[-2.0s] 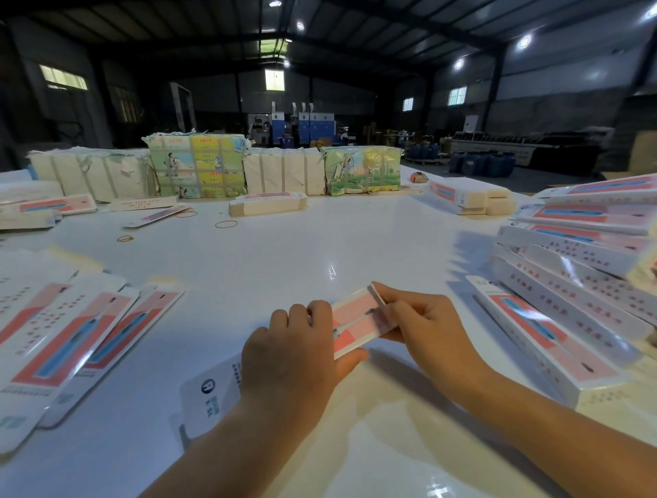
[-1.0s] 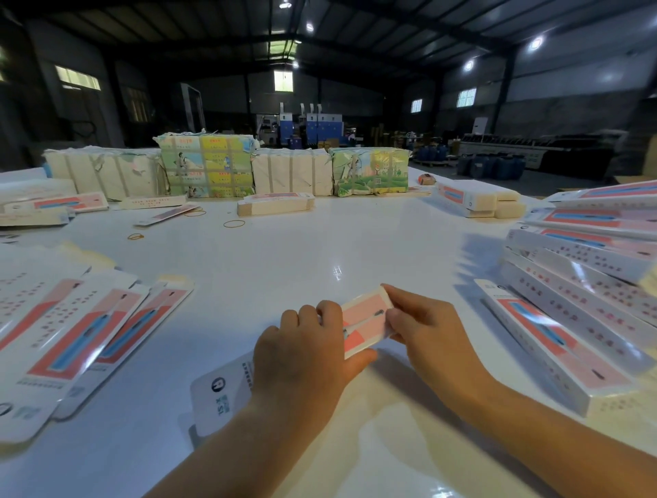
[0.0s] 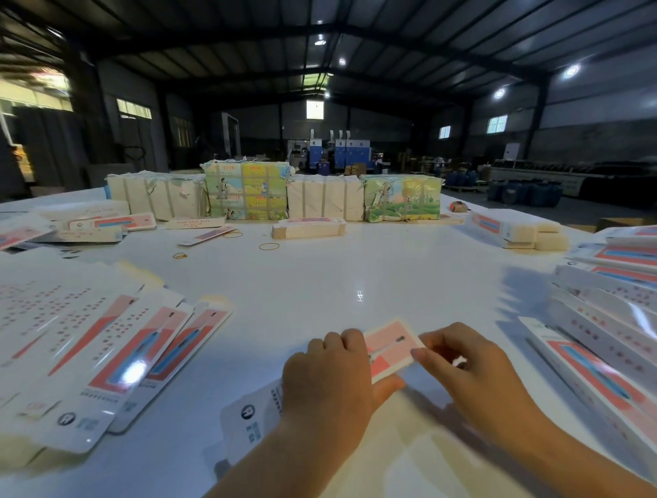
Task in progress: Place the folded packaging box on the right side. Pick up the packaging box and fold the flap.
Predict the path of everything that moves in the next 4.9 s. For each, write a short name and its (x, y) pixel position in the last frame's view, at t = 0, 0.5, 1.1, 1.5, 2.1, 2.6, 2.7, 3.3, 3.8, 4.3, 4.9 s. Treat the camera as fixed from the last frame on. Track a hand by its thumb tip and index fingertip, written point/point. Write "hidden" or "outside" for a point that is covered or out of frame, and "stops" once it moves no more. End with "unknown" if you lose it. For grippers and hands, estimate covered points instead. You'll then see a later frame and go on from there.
pink and white packaging box: (328, 382) (362, 332) outside hidden hidden hidden hidden hidden hidden hidden hidden
pink and white packaging box: (123, 361) (123, 361) (123, 361) (123, 361) (123, 361) (135, 375) (131, 375) (308, 361) (331, 372) (333, 379) (352, 373)
left hand: (404, 374)/(356, 333) (403, 400)/(370, 335) (430, 381)/(389, 383) (414, 416)/(399, 402) (372, 360)/(369, 352) (175, 354)/(149, 342) (169, 354)/(155, 340) (339, 341)/(365, 294) (384, 372)/(362, 316) (397, 381)/(365, 313) (398, 394)/(375, 312)
right hand: (414, 346)/(413, 343) (409, 366)/(395, 306) outside (570, 197)/(549, 188) (397, 379)/(376, 365) (407, 398)/(384, 380) (408, 399)/(385, 381) (387, 367)/(365, 355) (438, 330)/(425, 315) (402, 351)/(396, 330) (404, 358)/(410, 358)

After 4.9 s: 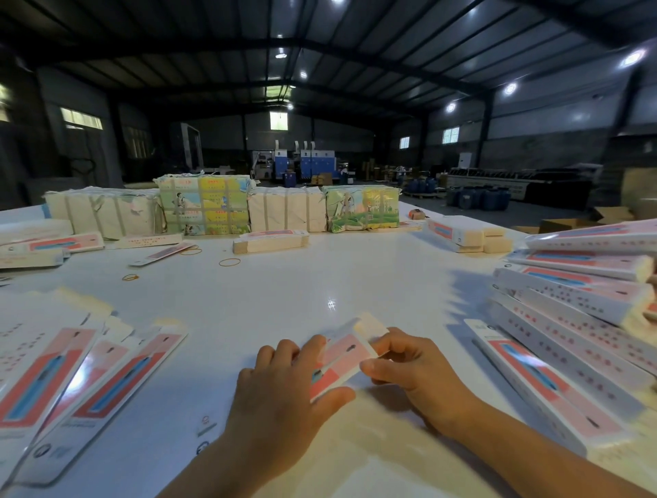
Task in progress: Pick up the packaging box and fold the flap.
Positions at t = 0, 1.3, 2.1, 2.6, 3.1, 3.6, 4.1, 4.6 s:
left hand: (349, 404)/(330, 324) (363, 407)/(322, 363) (364, 392)/(321, 358) (383, 400)/(340, 356) (371, 400)/(326, 365) (370, 413)/(331, 359) (375, 409)/(336, 357) (369, 397)/(328, 358)
right hand: (358, 368)/(362, 367) (381, 343)/(385, 309) (375, 328)/(414, 292) (378, 333)/(371, 353) (378, 328)/(355, 345) (387, 337)/(362, 338) (377, 339)/(368, 350) (369, 339)/(362, 328)

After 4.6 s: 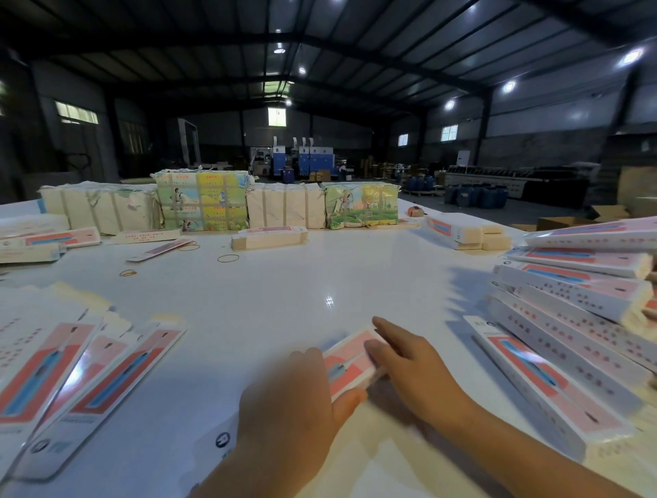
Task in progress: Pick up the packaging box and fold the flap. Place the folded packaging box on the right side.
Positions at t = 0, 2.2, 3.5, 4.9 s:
pink and white packaging box: (29, 388) (29, 388) outside (292, 387)

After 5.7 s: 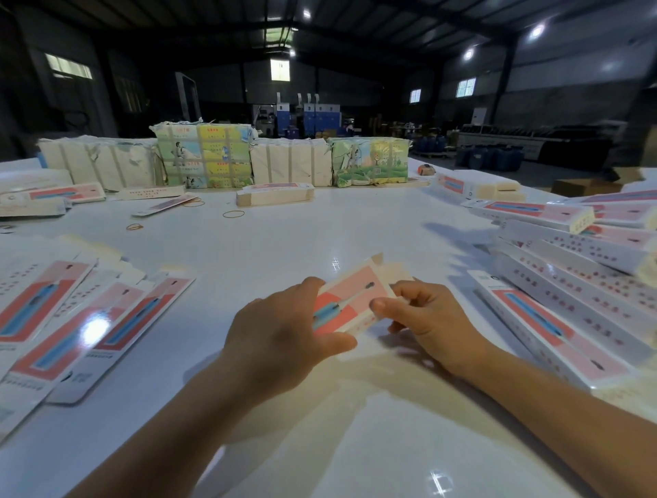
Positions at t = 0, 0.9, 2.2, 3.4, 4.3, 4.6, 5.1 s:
pink and white packaging box: (303, 320) (302, 334) (314, 339) (291, 345) (278, 355) (268, 355) (362, 221)
left hand: (356, 328)/(331, 290) (362, 331)/(324, 297) (382, 335)/(347, 298) (377, 339)/(339, 288) (376, 331)/(335, 299) (367, 337)/(333, 305) (382, 325)/(341, 284)
right hand: (368, 302)/(371, 314) (387, 291)/(393, 253) (391, 282)/(386, 305) (395, 299)/(370, 303) (372, 298)/(384, 316) (367, 308)/(381, 324) (426, 239)/(418, 197)

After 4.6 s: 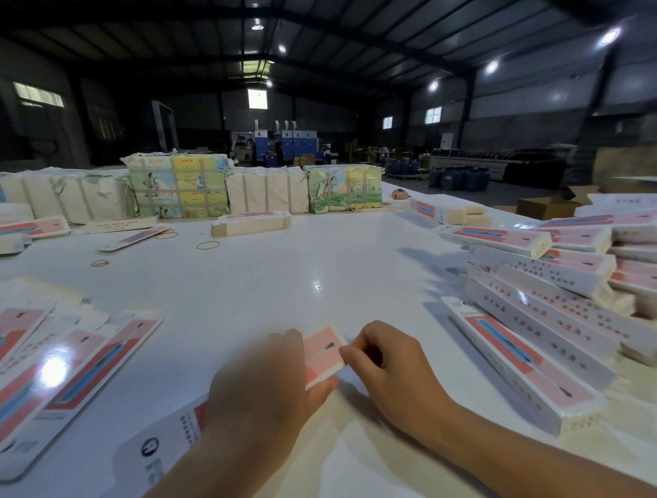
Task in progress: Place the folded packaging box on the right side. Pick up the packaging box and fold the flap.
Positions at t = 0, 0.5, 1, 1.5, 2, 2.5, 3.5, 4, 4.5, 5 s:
pink and white packaging box: (241, 398) (378, 244) (655, 195) hidden hidden hidden hidden hidden (604, 202) (604, 202)
pink and white packaging box: (10, 337) (10, 337) (10, 337) (10, 337) (10, 337) outside (260, 369) (271, 370) (267, 361) (273, 359)
left hand: (343, 376)/(307, 343) (356, 365)/(315, 320) (362, 366)/(334, 380) (343, 375)/(342, 356) (248, 325)/(246, 314) (10, 399)/outside (281, 371)/(306, 315) (318, 384)/(290, 298) (323, 372)/(284, 297) (316, 357)/(289, 319)
right hand: (343, 344)/(356, 361) (397, 272)/(387, 230) outside (339, 302)/(324, 299) (335, 354)/(325, 356) (339, 364)/(328, 363) (340, 351)/(326, 359) (353, 319)/(340, 305) (331, 333)/(320, 313) (327, 338)/(340, 347)

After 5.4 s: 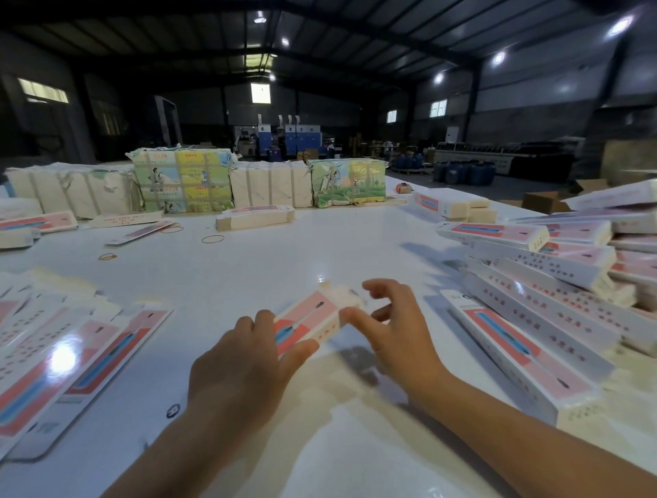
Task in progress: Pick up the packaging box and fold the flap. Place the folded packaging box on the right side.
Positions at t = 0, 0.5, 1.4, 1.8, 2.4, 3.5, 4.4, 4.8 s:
pink and white packaging box: (267, 349) (270, 357) (265, 368) (274, 364) (265, 364) (258, 368) hidden hidden
left hand: (313, 340)/(283, 322) (332, 365)/(302, 320) (339, 358)/(298, 321) (346, 355)/(304, 310) (340, 358)/(299, 311) (319, 357)/(271, 352) unknown
right hand: (346, 308)/(357, 292) (346, 314)/(337, 298) (341, 311)/(342, 297) (342, 313)/(336, 303) (351, 312)/(328, 307) (343, 304)/(356, 319) unknown

